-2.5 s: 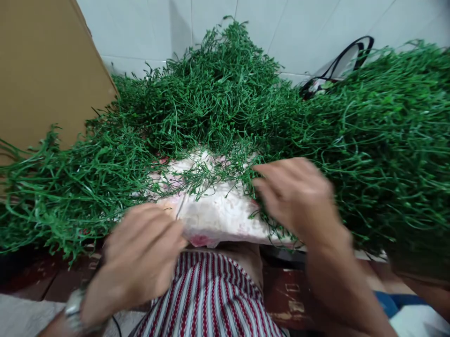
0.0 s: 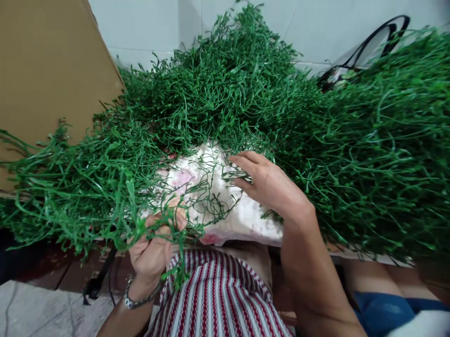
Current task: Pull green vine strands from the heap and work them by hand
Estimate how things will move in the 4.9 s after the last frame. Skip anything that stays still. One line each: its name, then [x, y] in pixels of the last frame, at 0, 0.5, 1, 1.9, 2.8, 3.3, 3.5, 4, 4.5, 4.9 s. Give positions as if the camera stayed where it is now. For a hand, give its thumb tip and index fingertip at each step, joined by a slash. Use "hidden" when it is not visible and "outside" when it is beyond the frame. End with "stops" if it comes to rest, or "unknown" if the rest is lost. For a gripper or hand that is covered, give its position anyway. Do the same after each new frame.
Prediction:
branching green vine sprig: [158, 232] [183, 232] [200, 232] [199, 250] [208, 258] [212, 253] [213, 253] [211, 254] [213, 253] [215, 253]
loose bunch of thin green vine scraps: [217, 187] [213, 162] [221, 179] stops
right hand: [233, 179]/[227, 159] [225, 157]/[222, 159] [247, 170]/[228, 165] [219, 199]/[214, 187] [221, 246]/[217, 247] [221, 248]/[216, 232] [214, 249]/[214, 240] [234, 234]/[231, 237] [219, 248]/[220, 239] [221, 246]/[221, 242]

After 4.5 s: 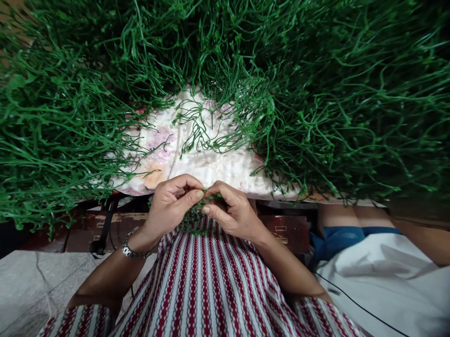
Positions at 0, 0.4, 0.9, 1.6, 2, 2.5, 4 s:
branching green vine sprig: [197, 213] [200, 213] [198, 214] [194, 220] [203, 215] [200, 216] [189, 231]
left hand: [205, 191]/[204, 192] [207, 203]/[208, 194] [202, 211]/[201, 213] [196, 217]/[192, 228] [210, 198]/[209, 199] [209, 197]/[206, 203] [201, 217]/[199, 226]
right hand: [203, 207]/[205, 199] [207, 205]/[207, 202] [208, 214]/[210, 218] [222, 235]/[230, 238] [211, 198]/[211, 200] [209, 208]/[214, 216] [223, 222]/[228, 226]

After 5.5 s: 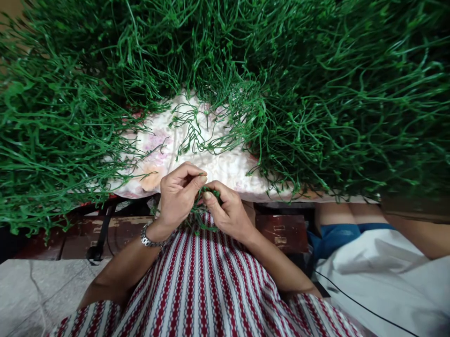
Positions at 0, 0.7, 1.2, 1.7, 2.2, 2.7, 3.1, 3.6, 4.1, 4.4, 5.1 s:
branching green vine sprig: [198, 212] [202, 211] [186, 202] [190, 203] [195, 203] [198, 224] [196, 238] [187, 216] [196, 210] [195, 227] [184, 195]
left hand: [206, 176]/[206, 177] [205, 175]/[201, 177] [186, 165]/[181, 167] [201, 168]/[196, 169] [195, 204]/[192, 206] [195, 217]/[190, 228] [199, 232]/[185, 242] [188, 210]/[181, 218] [191, 197]/[193, 204] [193, 215]/[193, 226] [202, 175]/[194, 179]
right hand: [205, 193]/[201, 195] [203, 203]/[204, 207] [259, 181]/[250, 187] [206, 203]/[201, 196] [205, 208]/[203, 204] [204, 223]/[206, 225] [208, 231]/[223, 239] [216, 203]/[217, 206] [194, 207]/[198, 201] [194, 231]/[201, 227] [217, 182]/[214, 178]

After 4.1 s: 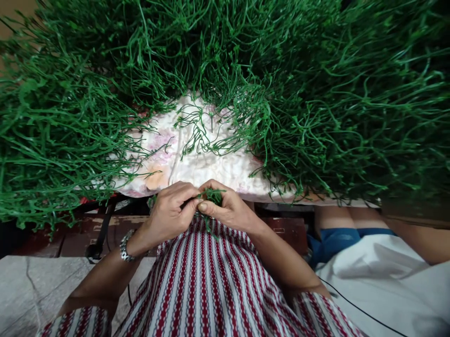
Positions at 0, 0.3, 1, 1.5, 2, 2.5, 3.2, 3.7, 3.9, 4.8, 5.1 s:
branching green vine sprig: [201, 210] [201, 226] [191, 194] [202, 194] [203, 196] [204, 225] [203, 234] [206, 224] [207, 232] [207, 253] [204, 214]
left hand: [196, 197]/[199, 203] [199, 215]/[198, 225] [209, 175]/[201, 178] [209, 173]/[208, 176] [209, 192]/[201, 194] [204, 214]/[190, 223] [207, 227]/[189, 227] [201, 214]/[194, 223] [200, 222]/[193, 231] [205, 243]/[190, 244] [196, 209]/[188, 216]
right hand: [200, 207]/[203, 200] [200, 230]/[206, 227] [224, 182]/[221, 178] [206, 191]/[207, 194] [216, 196]/[209, 201] [217, 218]/[211, 225] [211, 233]/[215, 235] [206, 223]/[215, 225] [212, 227]/[220, 232] [216, 247]/[229, 246] [212, 213]/[205, 215]

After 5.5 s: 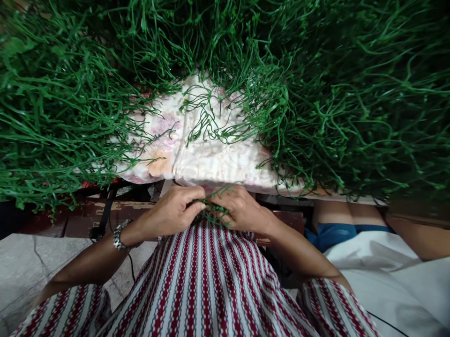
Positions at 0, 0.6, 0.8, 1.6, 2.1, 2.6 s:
branching green vine sprig: [209, 211] [201, 217] [211, 205] [204, 199] [207, 211] [203, 210]
left hand: [200, 205]/[195, 213] [192, 210]/[181, 219] [204, 201]/[195, 209] [207, 191]/[199, 198] [208, 201]/[198, 209] [210, 198]/[200, 205]
right hand: [215, 207]/[212, 211] [234, 203]/[231, 210] [216, 196]/[216, 199] [209, 202]/[203, 192] [208, 209]/[216, 215] [206, 209]/[210, 208]

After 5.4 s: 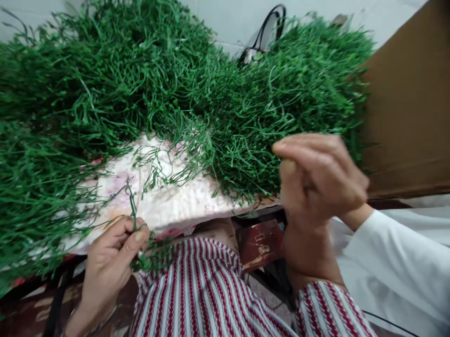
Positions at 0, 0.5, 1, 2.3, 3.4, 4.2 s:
branching green vine sprig: [146, 245] [116, 242] [137, 239] [158, 229] [146, 229] [152, 222]
left hand: [147, 228]/[143, 234] [100, 203]/[93, 217] [87, 228]/[93, 222] [139, 250]/[152, 239] [150, 246]/[150, 251] [155, 247]/[156, 250]
right hand: [282, 159]/[272, 148] [158, 242]/[148, 230] [157, 243]/[163, 248] [161, 251]/[161, 250] [160, 247]/[155, 242] [163, 246]/[156, 243]

